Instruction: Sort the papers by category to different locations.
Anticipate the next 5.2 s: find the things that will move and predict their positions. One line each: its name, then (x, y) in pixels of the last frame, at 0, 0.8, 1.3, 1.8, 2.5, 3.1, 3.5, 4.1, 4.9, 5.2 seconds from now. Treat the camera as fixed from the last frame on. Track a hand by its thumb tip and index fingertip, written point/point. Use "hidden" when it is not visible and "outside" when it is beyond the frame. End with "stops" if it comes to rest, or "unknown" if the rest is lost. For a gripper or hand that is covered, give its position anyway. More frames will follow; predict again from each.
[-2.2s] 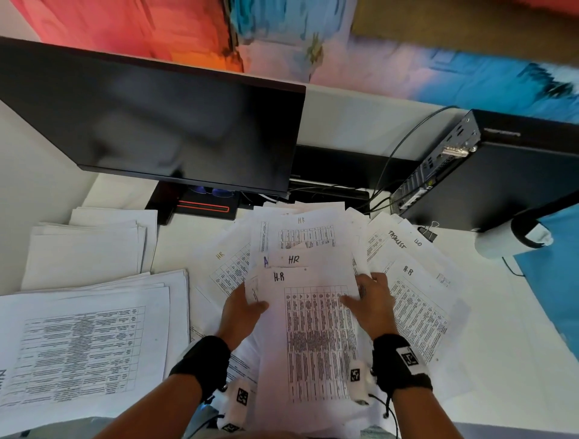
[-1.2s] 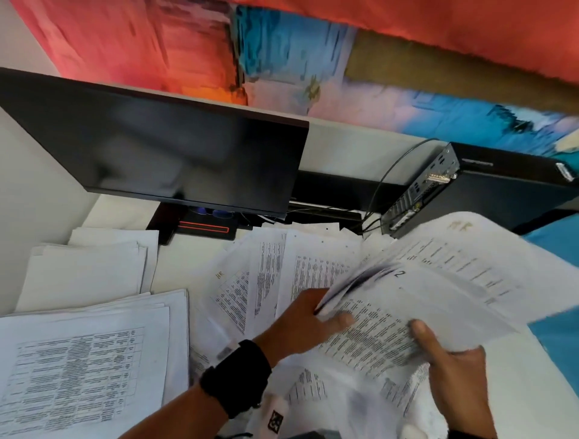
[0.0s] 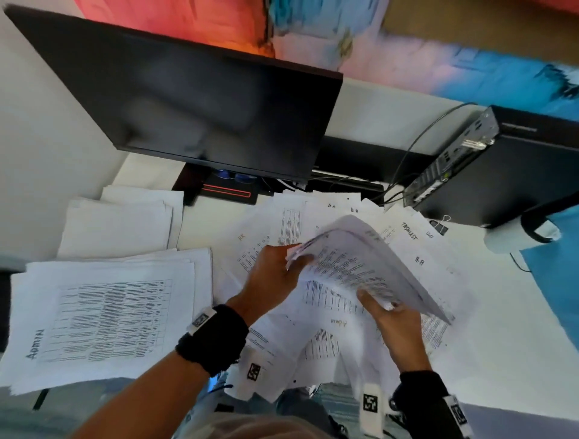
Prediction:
stack of printed sheets marked H.R: (362, 267) (99, 323) outside outside hidden hidden hidden hidden hidden hidden
printed sheet marked Admin in yellow: hidden (322, 259) (199, 289) (105, 318) (111, 303) stops
bundle of HR and Tasklist sheets: hidden hidden hidden hidden (412, 314) (391, 286) (368, 287) (336, 292) (296, 283) (299, 278)
left hand: (306, 254)/(311, 253) (123, 342)/(125, 377) (137, 298)/(137, 286) (77, 345)/(93, 371) (288, 246)/(257, 233) (372, 261)/(349, 242) (360, 278)/(357, 256) (330, 277)/(329, 258) (284, 265)/(274, 267) (290, 259)/(285, 246)
right hand: (360, 292)/(372, 280) (349, 301)/(341, 285) (110, 304)/(57, 269) (234, 329)/(233, 306) (416, 333)/(453, 350) (408, 300)/(421, 302) (406, 297)/(437, 294) (383, 298)/(409, 269) (370, 288)/(417, 254) (403, 259)/(409, 269)

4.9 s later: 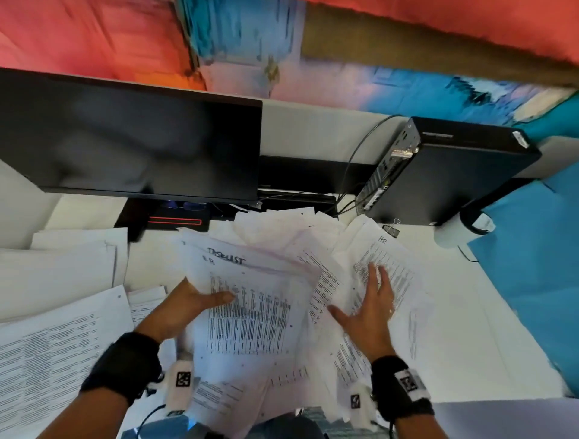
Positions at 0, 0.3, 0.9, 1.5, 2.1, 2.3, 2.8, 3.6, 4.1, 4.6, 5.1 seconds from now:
bundle of HR and Tasklist sheets: (249, 312) (252, 306) (279, 321) (310, 318) (392, 338) (335, 348) (336, 292) (256, 321) (236, 318) (257, 257) (264, 332)
left hand: (233, 295)/(226, 297) (238, 288)/(235, 274) (267, 278)/(251, 276) (296, 299)/(293, 288) (277, 347)/(254, 287) (250, 309)/(227, 296) (234, 329)/(230, 309) (233, 295)/(196, 292) (227, 311)/(186, 301) (227, 291)/(221, 267) (244, 332)/(243, 322)
right hand: (326, 305)/(367, 264) (352, 272)/(359, 281) (375, 300)/(386, 315) (334, 318)/(338, 315) (416, 343)/(420, 342) (351, 332)/(357, 320) (335, 291)/(320, 278) (282, 303)/(291, 274) (256, 291)/(266, 251) (303, 262)/(308, 253) (312, 344)/(309, 348)

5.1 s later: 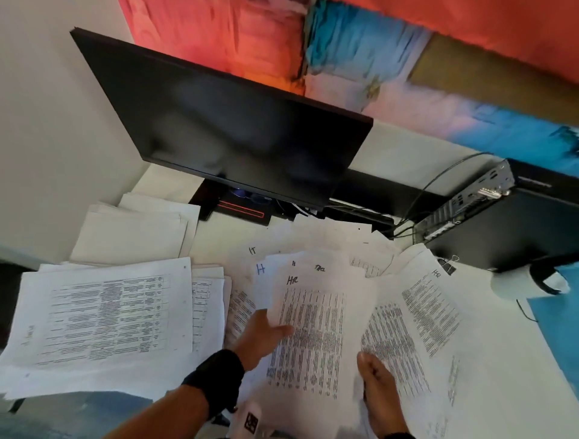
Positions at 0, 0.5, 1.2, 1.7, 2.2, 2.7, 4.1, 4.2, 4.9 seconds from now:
bundle of HR and Tasklist sheets: (309, 335) (309, 336) (393, 277) (371, 289) (353, 287) (139, 278) (131, 309) stops
stack of printed sheets marked HR: hidden hidden hidden hidden hidden (316, 316) (342, 349) (333, 344) (286, 334)
left hand: (292, 330)/(291, 320) (297, 335)/(297, 319) (351, 292)/(351, 259) (346, 293)/(341, 245) (342, 271)/(357, 241) (67, 256)/(68, 263) (293, 334)/(257, 296) (295, 329)/(264, 294) (282, 321)/(251, 291)
right hand: (354, 359)/(350, 363) (340, 324)/(343, 316) (406, 306)/(424, 279) (408, 307)/(426, 293) (357, 282)/(364, 270) (284, 325)/(301, 303) (391, 336)/(413, 344) (382, 337)/(407, 341) (304, 330)/(334, 314)

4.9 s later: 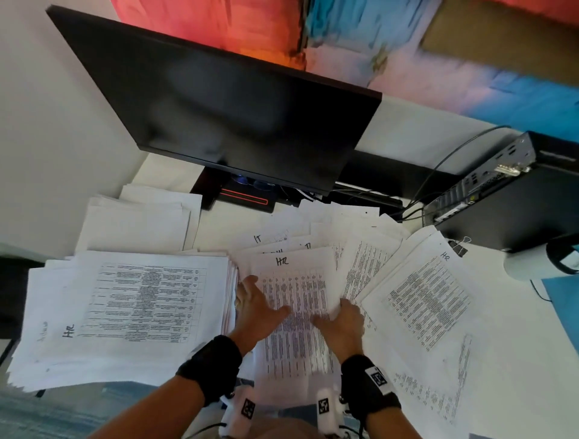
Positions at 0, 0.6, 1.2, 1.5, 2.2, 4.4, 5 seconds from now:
stack of printed sheets marked HR: (294, 321) (371, 307) (424, 304) (385, 329) (342, 328) (419, 375) (444, 333)
left hand: (290, 308)/(257, 279) (306, 294)/(300, 283) (383, 310)/(378, 290) (383, 308)/(375, 289) (341, 295)/(343, 279) (398, 338)/(407, 322) (381, 342)/(394, 304)
right hand: (312, 316)/(342, 300) (392, 313)/(395, 304) (442, 320)/(464, 322) (417, 348)/(423, 331) (407, 308)/(402, 312) (441, 376)/(442, 374) unknown

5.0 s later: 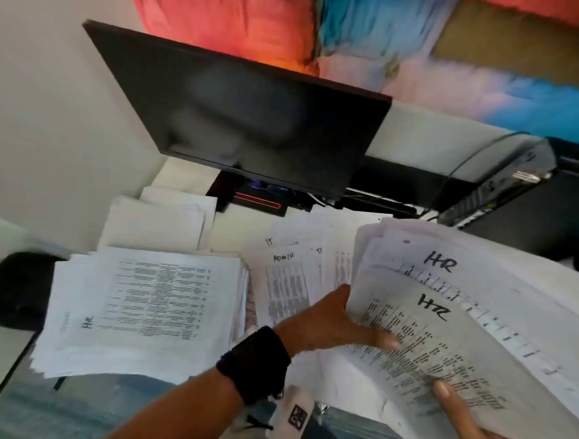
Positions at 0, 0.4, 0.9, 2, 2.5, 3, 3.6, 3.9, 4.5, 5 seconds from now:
stack of printed sheets marked HR: (452, 339) (272, 297) (179, 291) (136, 306) stops
thick stack of printed table sheets: hidden hidden hidden (378, 293) (365, 295) (329, 298) (304, 295) (330, 294) (462, 311) (435, 378)
left hand: (385, 344)/(399, 306) (160, 314)/(157, 294) (60, 324)/(70, 309) (273, 287)/(263, 248) (280, 256)/(274, 252) (314, 273)/(306, 271) (306, 287)/(288, 273) (319, 298)/(314, 273) (441, 291)/(437, 267) (422, 323)/(392, 283)

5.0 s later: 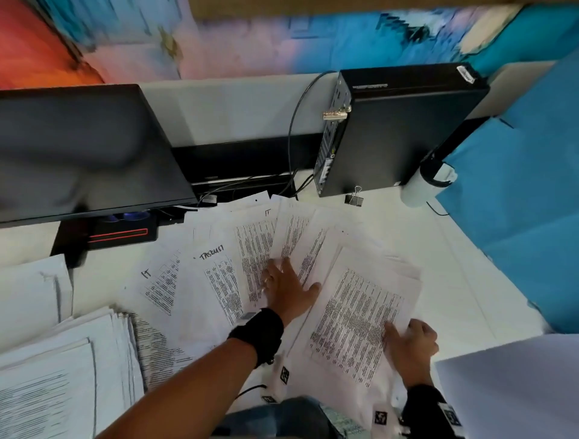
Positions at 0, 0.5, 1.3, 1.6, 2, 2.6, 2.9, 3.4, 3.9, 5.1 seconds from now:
thick stack of printed table sheets: (353, 326) (346, 310) (350, 304) (350, 292) (339, 247) (284, 278) (186, 294) outside outside outside
thin bunch of printed table sheets: hidden hidden hidden hidden hidden hidden hidden hidden (230, 297) (248, 295)
left hand: (321, 284)/(287, 258) (322, 287)/(313, 271) (326, 299)/(326, 283) (310, 305)/(313, 285) (266, 291)/(255, 255) (232, 297)/(229, 267) (119, 313)/(114, 292) outside outside (239, 303)/(238, 295)
right hand: (382, 321)/(395, 333) (372, 320)/(387, 309) (363, 307)/(397, 296) (352, 298)/(362, 295) (322, 284)/(338, 254) (276, 300)/(289, 275) (193, 320)/(189, 316) (90, 398)/(85, 391) (118, 421)/(114, 420) (279, 340)/(303, 288)

